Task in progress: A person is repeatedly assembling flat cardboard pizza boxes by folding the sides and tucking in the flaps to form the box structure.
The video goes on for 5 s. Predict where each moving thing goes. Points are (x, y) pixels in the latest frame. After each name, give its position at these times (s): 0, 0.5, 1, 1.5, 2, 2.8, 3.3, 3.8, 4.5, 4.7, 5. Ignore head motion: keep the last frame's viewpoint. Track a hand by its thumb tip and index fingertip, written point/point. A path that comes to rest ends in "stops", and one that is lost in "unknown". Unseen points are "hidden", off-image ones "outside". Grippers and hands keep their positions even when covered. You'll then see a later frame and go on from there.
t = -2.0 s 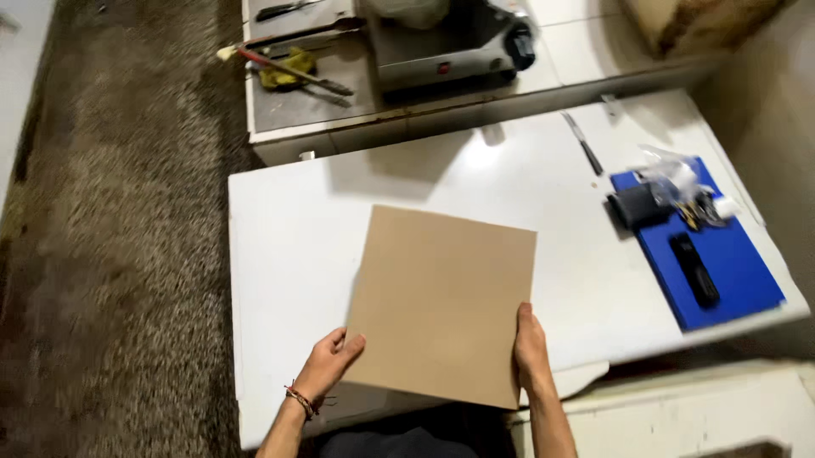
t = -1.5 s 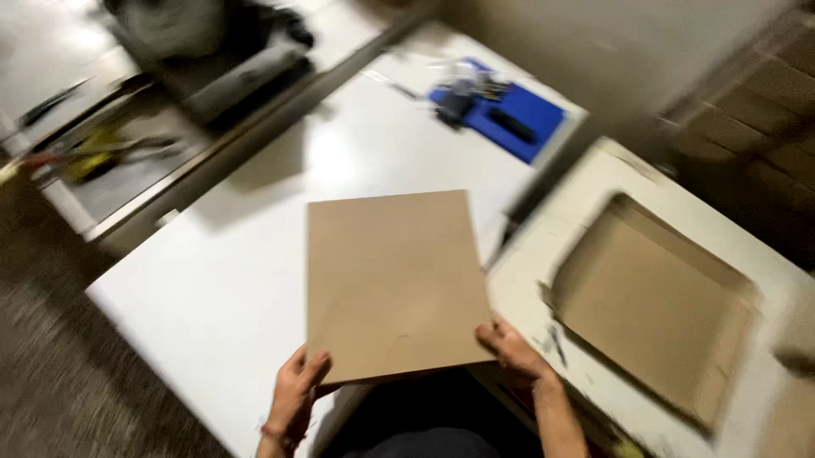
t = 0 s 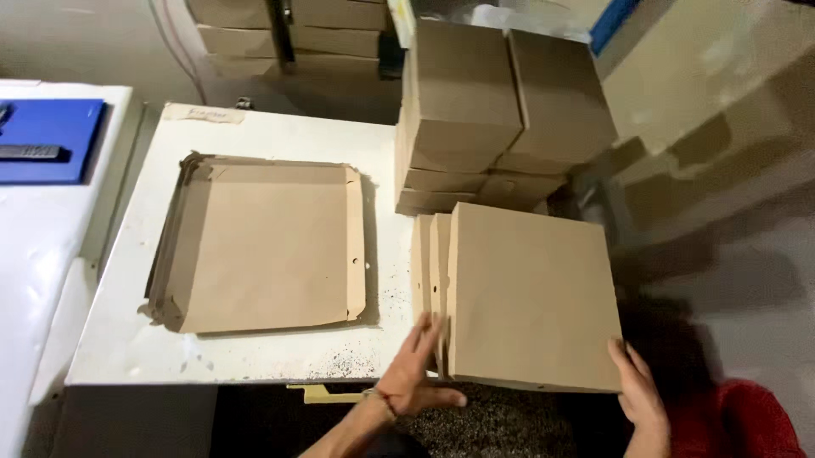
closed brown pizza box: (532, 299) (522, 280) (507, 238) (507, 238) (507, 238) (507, 238) hidden hidden hidden hidden hidden
brown cardboard pizza box tray: (265, 248) (265, 248) (279, 242) (281, 261) (265, 333) (61, 414) outside outside outside outside outside
left hand: (463, 402)/(437, 311) (424, 378)/(407, 311) (340, 318)/(335, 303) (325, 329)/(330, 324) (282, 424)/(286, 414) outside outside outside outside outside outside
right hand: (615, 337)/(616, 337) (550, 319)/(541, 319) unknown

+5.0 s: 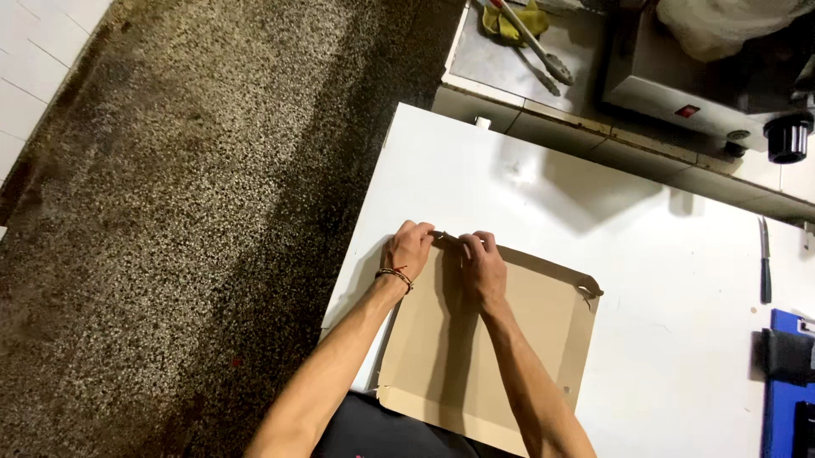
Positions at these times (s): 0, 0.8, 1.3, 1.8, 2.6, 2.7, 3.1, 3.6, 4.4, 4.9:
brown cardboard pizza box tray: (490, 338) (485, 329) (494, 328) (499, 331) (506, 334) (511, 329) (518, 317) (514, 316) (523, 313) (525, 313)
left hand: (430, 238)/(432, 231) (428, 223)/(428, 223) (426, 236)/(433, 236) (426, 240)/(431, 243) (429, 249)/(436, 249) (428, 247)/(434, 247) (429, 237)/(432, 228) (420, 373)/(432, 364) (425, 364)/(421, 363) (436, 356)/(442, 349)
right hand: (462, 246)/(462, 239) (461, 240)/(450, 233) (454, 246)/(448, 242) (454, 252)/(448, 246) (461, 248)/(461, 237) (457, 249)/(458, 241) (470, 250)/(473, 228) (452, 424)/(455, 381) (456, 385)/(453, 374) (457, 391)/(455, 387)

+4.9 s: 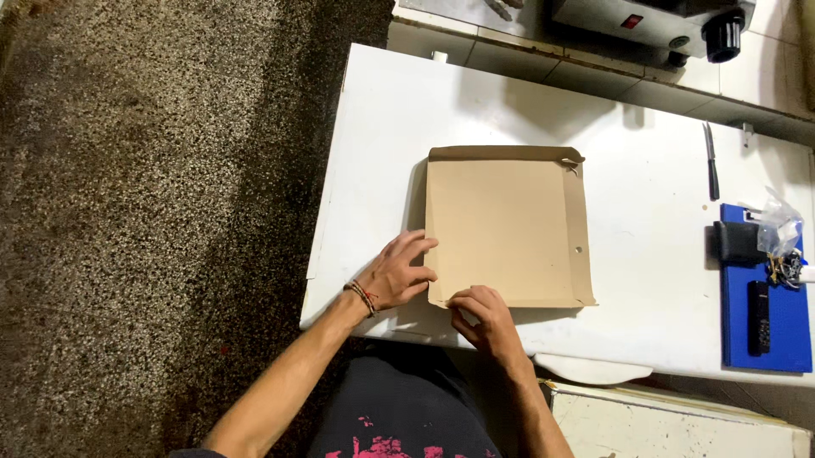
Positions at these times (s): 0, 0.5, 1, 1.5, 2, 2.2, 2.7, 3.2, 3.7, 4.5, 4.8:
brown cardboard pizza box tray: (506, 229) (509, 228) (519, 221) (516, 219) (514, 221) (512, 220) (513, 220) (510, 216) (487, 217) (433, 213) (432, 213)
left hand: (427, 286)/(432, 278) (450, 290)/(441, 285) (456, 275)/(454, 273) (467, 274)/(465, 280) (469, 279)/(466, 281) (468, 282)/(466, 286) (457, 281)/(459, 286) (451, 280)/(458, 283) (407, 261)/(411, 260) (461, 309)/(460, 304) (462, 295)/(452, 298)
right hand: (451, 312)/(449, 308) (457, 310)/(457, 306) (472, 301)/(476, 303) (481, 302)/(484, 304) (477, 306)/(480, 307) (477, 305)/(481, 305) (476, 306)/(482, 314) (459, 301)/(468, 307) (493, 312)/(500, 299) (498, 315)/(493, 305) (490, 314)/(491, 311)

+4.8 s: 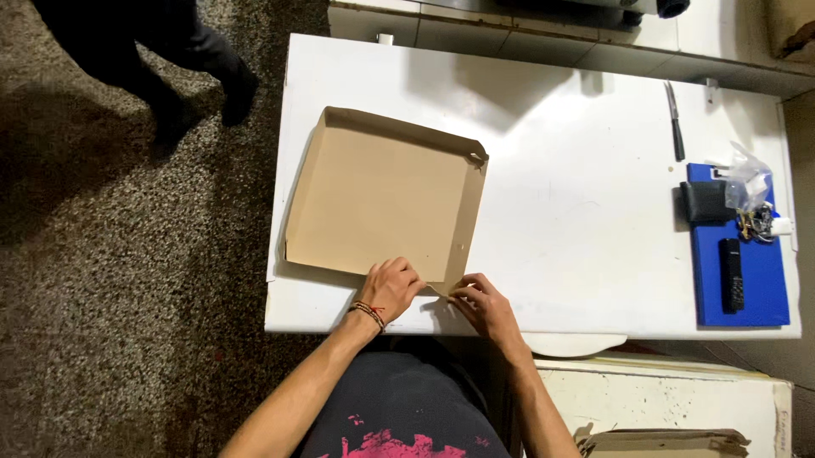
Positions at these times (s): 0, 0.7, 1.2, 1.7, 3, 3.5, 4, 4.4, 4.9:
brown cardboard pizza box tray: (385, 204) (385, 208) (394, 231) (398, 245) (401, 263) (400, 286) (395, 295) (391, 300) (396, 292)
left hand: (423, 283)/(415, 287) (431, 293)/(427, 293) (436, 321)/(430, 320) (463, 287)/(458, 281) (502, 185)/(493, 186) (486, 194)/(490, 194) (474, 205)/(479, 209) (471, 218)/(467, 226) (437, 190)/(442, 175)
right hand: (452, 299)/(452, 296) (449, 293)/(454, 290) (456, 321)/(458, 317) (491, 215)/(506, 205) (510, 214)/(508, 214) (488, 230)/(489, 216) (483, 245)/(481, 227) (479, 241)/(479, 232) (485, 269)/(494, 254)

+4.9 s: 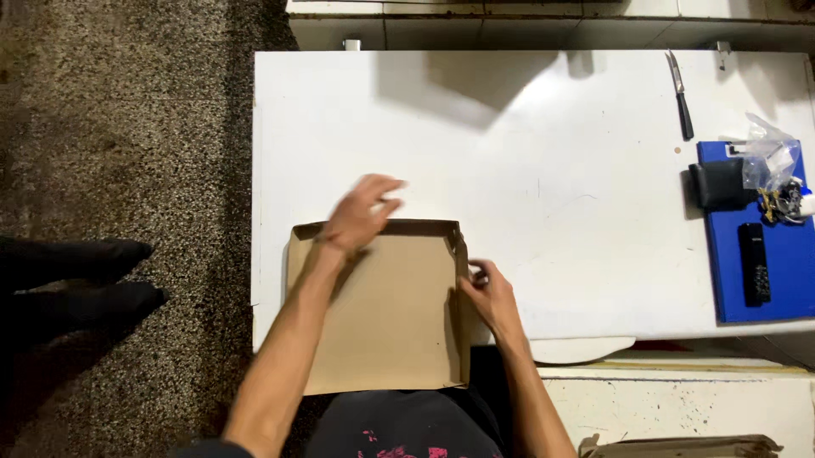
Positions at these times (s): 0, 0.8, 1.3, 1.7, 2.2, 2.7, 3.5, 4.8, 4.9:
brown cardboard pizza box tray: (379, 305) (453, 255) (524, 255) (530, 235) (548, 230) stops
notched brown cardboard pizza box blank: (681, 450) (681, 450) (681, 450) (681, 450) (681, 450) (681, 450) outside outside outside
left hand: (397, 205)/(403, 188) (369, 273)/(369, 258) (435, 324)/(440, 319) (402, 346)/(407, 342) (407, 385)/(409, 386) outside outside outside outside
right hand: (461, 281)/(472, 264) (535, 291)/(540, 278) (545, 318)/(538, 351) (537, 319)/(514, 327) outside outside outside outside outside

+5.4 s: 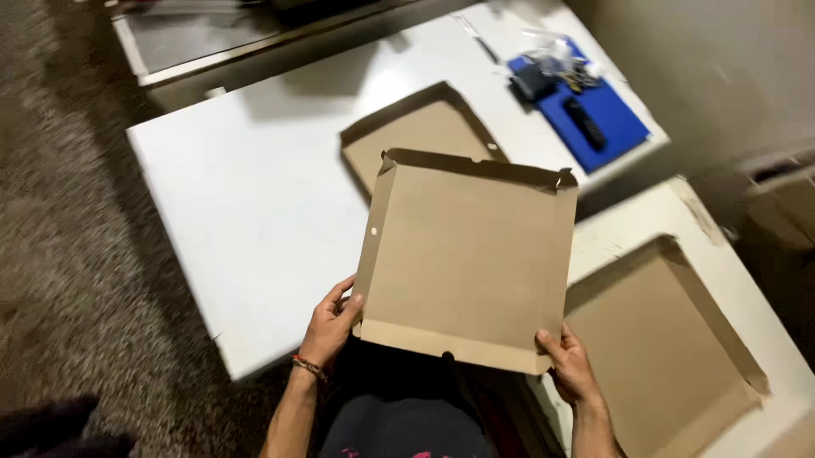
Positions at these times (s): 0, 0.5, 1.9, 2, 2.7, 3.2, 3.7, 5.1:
notched brown cardboard pizza box blank: (465, 258) (300, 239) (273, 217) (273, 215) (266, 213) (275, 218) (271, 218) (255, 227)
left hand: (360, 297)/(361, 276) (219, 328)/(201, 305) (269, 336)/(263, 322) (267, 331)/(263, 323) (249, 318)/(252, 317) (257, 322)/(260, 329) (248, 321)/(250, 326) (332, 269)/(336, 268)
right hand: (541, 332)/(540, 315) (401, 254)/(403, 234) (283, 307)/(288, 307) (280, 307)/(285, 306) (262, 300)/(269, 303) (281, 302)/(280, 302) (289, 305)/(282, 306) (352, 252)/(347, 253)

